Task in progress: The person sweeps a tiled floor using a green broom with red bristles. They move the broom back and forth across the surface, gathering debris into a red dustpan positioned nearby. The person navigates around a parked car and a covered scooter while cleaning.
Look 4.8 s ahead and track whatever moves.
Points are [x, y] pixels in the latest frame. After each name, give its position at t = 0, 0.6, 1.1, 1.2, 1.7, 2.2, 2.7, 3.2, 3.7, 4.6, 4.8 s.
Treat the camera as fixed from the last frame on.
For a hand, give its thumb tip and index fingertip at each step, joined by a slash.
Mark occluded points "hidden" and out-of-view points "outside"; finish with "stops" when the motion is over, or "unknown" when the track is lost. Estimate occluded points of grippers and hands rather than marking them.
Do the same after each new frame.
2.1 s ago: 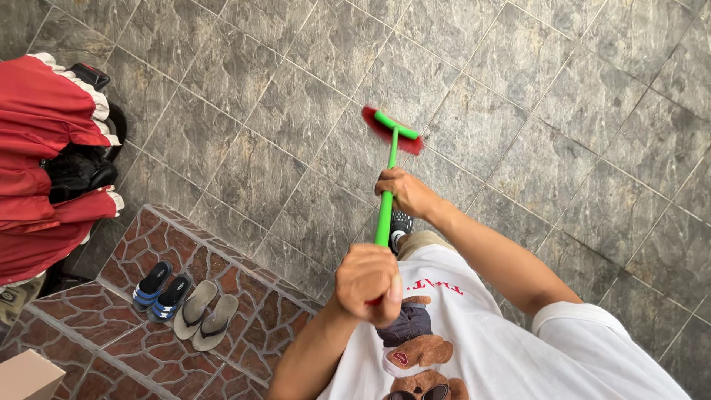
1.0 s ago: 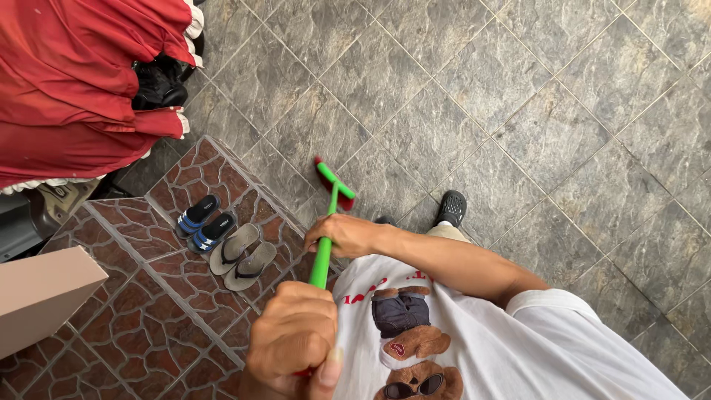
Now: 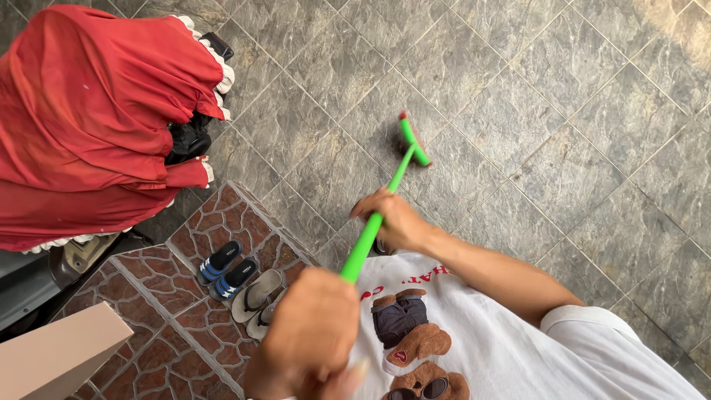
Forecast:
green broom with red bristles: [394, 186] [317, 147] [382, 93] [384, 87] [211, 102] [159, 88] outside outside [402, 117] [373, 106] [406, 158]
left hand: [352, 331]/[325, 330] [309, 229]/[278, 241] [335, 147]/[317, 160] [335, 137]/[321, 150] [32, 234]/[14, 219] [13, 123]/outside outside outside [289, 75]/[281, 76] [366, 266]/[353, 260] [293, 325]/[298, 314]
right hand: [369, 227]/[358, 217] [307, 207]/[295, 207] [367, 141]/[359, 138] [369, 128]/[362, 124] [215, 157]/[206, 151] [185, 152]/[175, 146] [292, 63]/[283, 57] outside [373, 145]/[378, 146] [342, 134]/[347, 136] [342, 182]/[356, 189]

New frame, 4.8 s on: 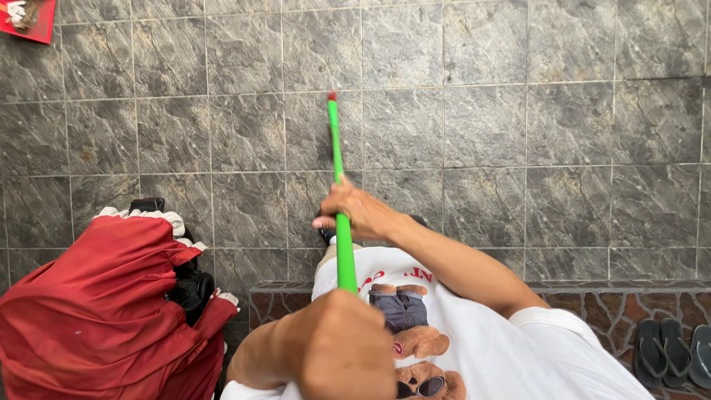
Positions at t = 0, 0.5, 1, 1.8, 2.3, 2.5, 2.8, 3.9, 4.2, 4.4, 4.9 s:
green broom with red bristles: [339, 172] [576, 226] [502, 175] [312, 63] [568, 42] [604, 31] [580, 28] outside outside outside outside
left hand: [368, 384]/[362, 374] [528, 256]/[502, 261] [525, 274]/[497, 275] [412, 174]/[383, 185] [555, 63]/[517, 78] [584, 42]/[552, 55] [602, 42]/[570, 57] outside/[377, 2] outside outside outside
right hand: [318, 230]/[335, 223] [505, 230]/[515, 234] [454, 204]/[460, 205] [314, 123]/[326, 117] [515, 108]/[523, 104] [549, 91]/[551, 83] [524, 89]/[542, 93] [289, 40]/[304, 39] [397, 37]/[414, 34] [499, 28]/[506, 25] [517, 16]/[520, 10]

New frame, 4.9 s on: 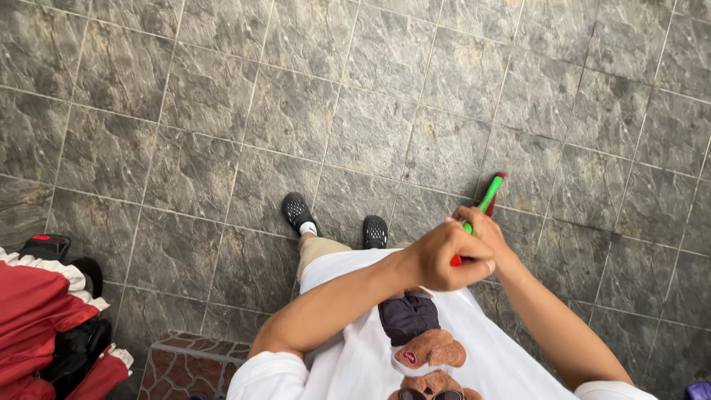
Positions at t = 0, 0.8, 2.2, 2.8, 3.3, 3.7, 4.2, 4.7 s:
green broom with red bristles: [482, 207] [158, 110] [364, 98] [205, 111] [292, 190] [166, 173] [101, 249] [253, 372]
left hand: [486, 261]/[466, 266] [247, 198]/[229, 209] [441, 195]/[414, 202] [166, 312]/[124, 301] [213, 246]/[204, 258] [156, 322]/[141, 327] outside outside
right hand: [451, 224]/[457, 214] [182, 149]/[206, 145] [351, 144]/[363, 146] [222, 163]/[244, 160] [293, 206]/[306, 213] [195, 205]/[213, 207] [141, 262]/[165, 254] [253, 357]/[269, 353]

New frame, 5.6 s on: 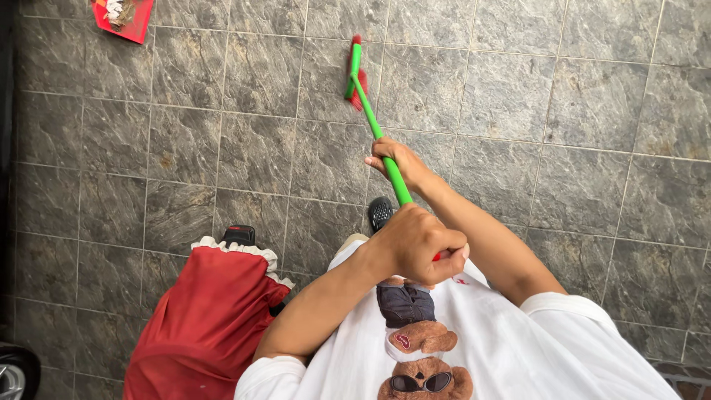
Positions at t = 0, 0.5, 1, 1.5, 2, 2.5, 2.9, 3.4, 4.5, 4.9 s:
green broom with red bristles: [377, 132] [469, 158] [661, 137] [578, 82] [676, 39] outside outside outside outside outside
left hand: [466, 253]/[448, 258] [410, 281]/[388, 274] [672, 178]/[631, 183] outside outside outside/[702, 73] outside outside outside outside
right hand: [364, 166]/[381, 167] [419, 196]/[438, 199] [573, 165]/[589, 176] [514, 140]/[525, 146] [569, 130]/[583, 131] [633, 96]/[654, 105] [544, 42]/[560, 48] [436, 26]/[448, 32] outside outside

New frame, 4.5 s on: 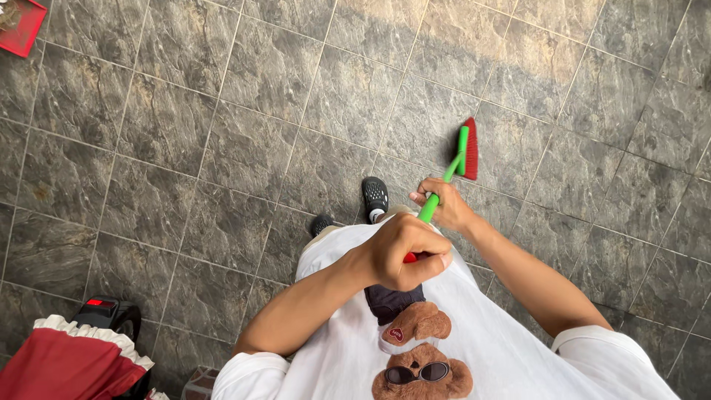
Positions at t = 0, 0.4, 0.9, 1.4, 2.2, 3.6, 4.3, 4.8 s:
green broom with red bristles: [448, 176] [342, 155] [289, 138] [430, 103] [147, 71] [203, 302] outside outside
left hand: [445, 258]/[417, 259] [444, 280]/[427, 286] [430, 270]/[407, 278] [382, 153]/[366, 163] [121, 152]/[115, 171] outside outside outside
right hand: [412, 197]/[425, 200] [328, 201]/[344, 198] [292, 193]/[308, 183] [406, 145]/[409, 145] [180, 136]/[205, 128] [225, 298]/[244, 300] [44, 325]/[71, 317] [189, 389]/[209, 390]

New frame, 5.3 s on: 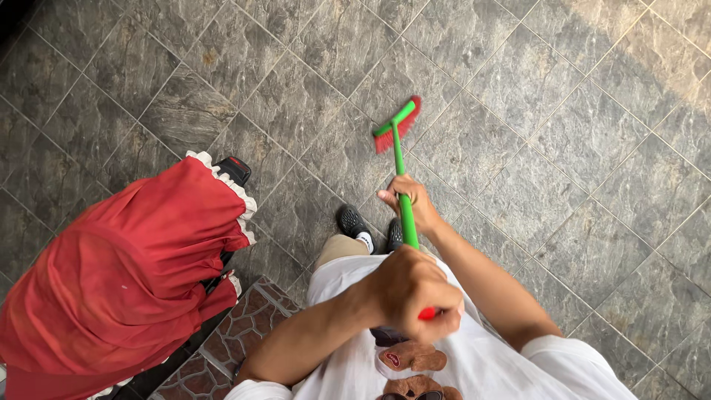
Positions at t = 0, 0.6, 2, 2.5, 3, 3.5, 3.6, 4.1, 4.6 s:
green broom with red bristles: [400, 169] [250, 180] outside [219, 15] [195, 84] [205, 75] [223, 78] [435, 161] [407, 88]
left hand: [450, 311]/[434, 314] [146, 388]/[102, 365] outside outside [125, 128]/[111, 139] [159, 196]/[131, 206] [95, 239]/[78, 226] [343, 152]/[331, 171] [427, 181]/[381, 173]
right hand: [379, 197]/[392, 202] [274, 223]/[268, 212] [302, 30]/[297, 29] [239, 118]/[239, 113] [247, 144]/[240, 141] [243, 121]/[250, 117] [253, 133]/[263, 129] [415, 177]/[427, 177] [383, 147]/[393, 137]

